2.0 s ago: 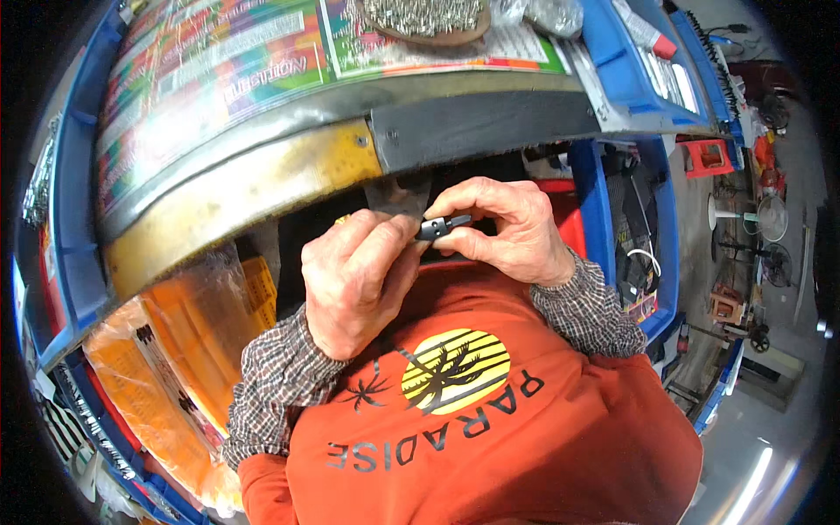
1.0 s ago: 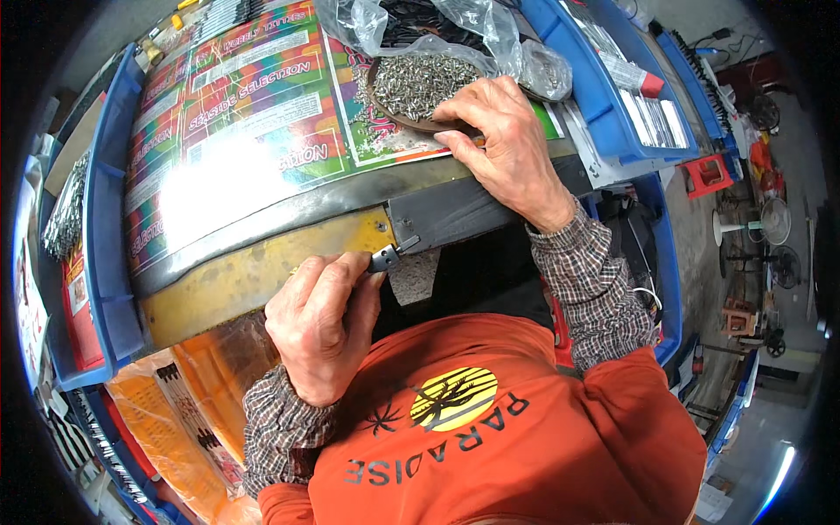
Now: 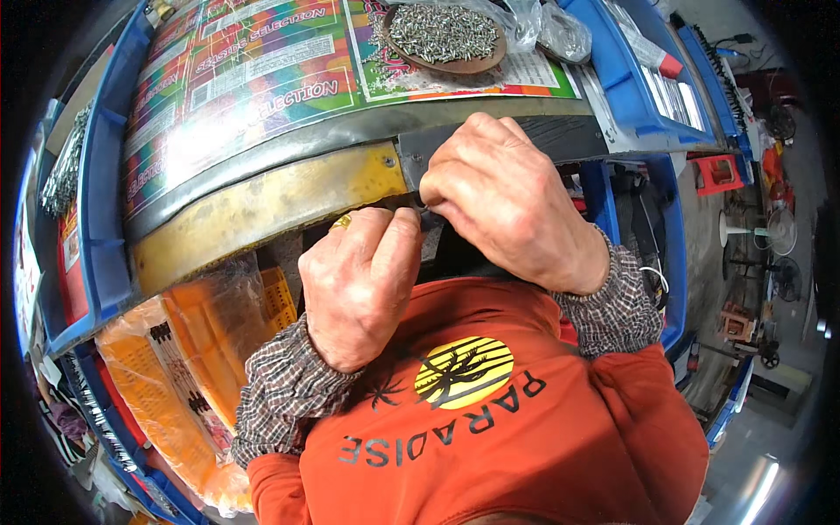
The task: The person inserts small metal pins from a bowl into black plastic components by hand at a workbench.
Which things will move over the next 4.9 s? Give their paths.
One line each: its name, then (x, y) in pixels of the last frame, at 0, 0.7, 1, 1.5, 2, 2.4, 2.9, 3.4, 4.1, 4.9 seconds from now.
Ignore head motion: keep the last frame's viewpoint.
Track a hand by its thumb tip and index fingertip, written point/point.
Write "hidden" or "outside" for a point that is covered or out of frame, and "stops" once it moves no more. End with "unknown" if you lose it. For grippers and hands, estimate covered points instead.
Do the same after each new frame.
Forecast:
black plastic component with metal shaft: (427, 218) (432, 224) (432, 224) (424, 217) (427, 225) (430, 226) (421, 225) (433, 208) (417, 179) (408, 179)
left hand: (406, 239)/(410, 215) (416, 245)/(417, 228) (407, 244)/(410, 225) (403, 239)/(399, 219) (415, 243)/(413, 226) (420, 245)/(417, 225) (412, 245)/(415, 222) (419, 226)/(426, 203) (396, 203)/(396, 179) (385, 203)/(385, 182)
right hand: (448, 202)/(444, 190) (455, 217)/(451, 204) (470, 177)/(476, 167) (464, 187)/(465, 175) (435, 217)/(443, 203) (437, 218)/(440, 203) (437, 241)/(438, 214) (444, 218)/(447, 192) (476, 87)/(485, 61) (469, 77)/(474, 66)

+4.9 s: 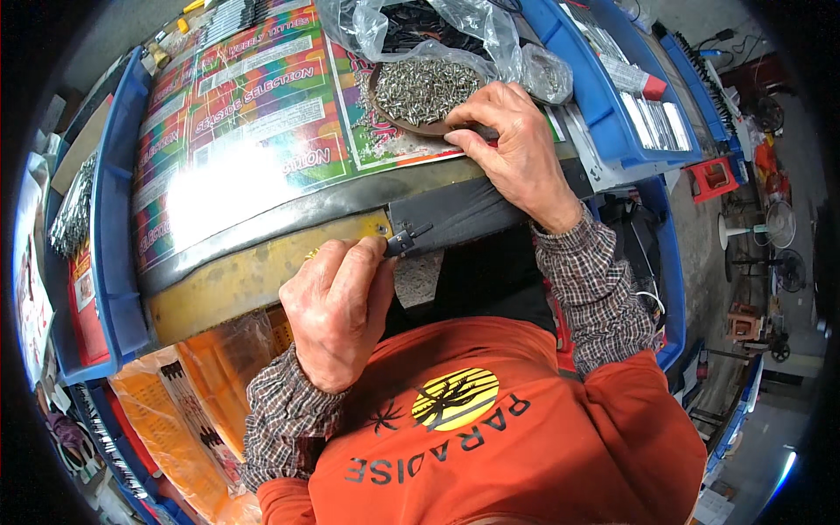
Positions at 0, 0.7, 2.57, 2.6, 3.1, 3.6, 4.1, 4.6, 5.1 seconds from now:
black plastic component with metal shaft: (399, 243) (403, 252) (414, 254) (413, 250) (318, 170) (224, 67) (237, 41) (242, 37) hidden
small metal pin: hidden (446, 158) (418, 255) (418, 255) hidden hidden hidden hidden hidden
left hand: (380, 264)/(378, 248) (385, 275)/(379, 259) (393, 275)/(389, 258) (392, 273)/(387, 256) (304, 187)/(298, 177) (217, 77)/(212, 66) (229, 46)/(233, 36) (229, 39)/(238, 30) (209, 24)/(205, 31)
right hand: (453, 133)/(457, 121) (452, 159)/(454, 150) (437, 258)/(432, 243) (439, 251)/(436, 233) (451, 199)/(455, 187) (434, 217)/(440, 198) (436, 230)/(436, 207) (435, 225)/(435, 205) (439, 205)/(440, 193)

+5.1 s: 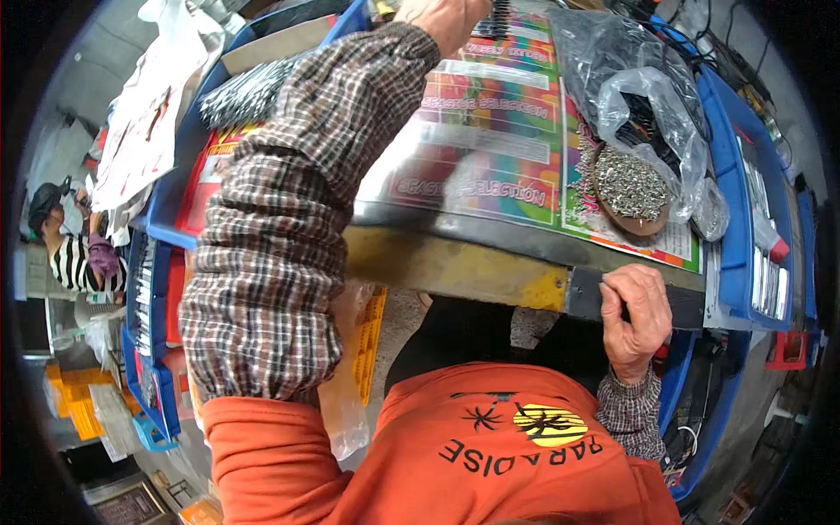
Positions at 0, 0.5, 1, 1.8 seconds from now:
left hand: (464, 13)/(457, 16) (266, 99)/(263, 106) (254, 137)/(251, 135) (230, 122)/(229, 117)
right hand: (602, 283)/(611, 276) (608, 277)/(616, 272) (614, 276)/(618, 275) (757, 275)/(759, 271)

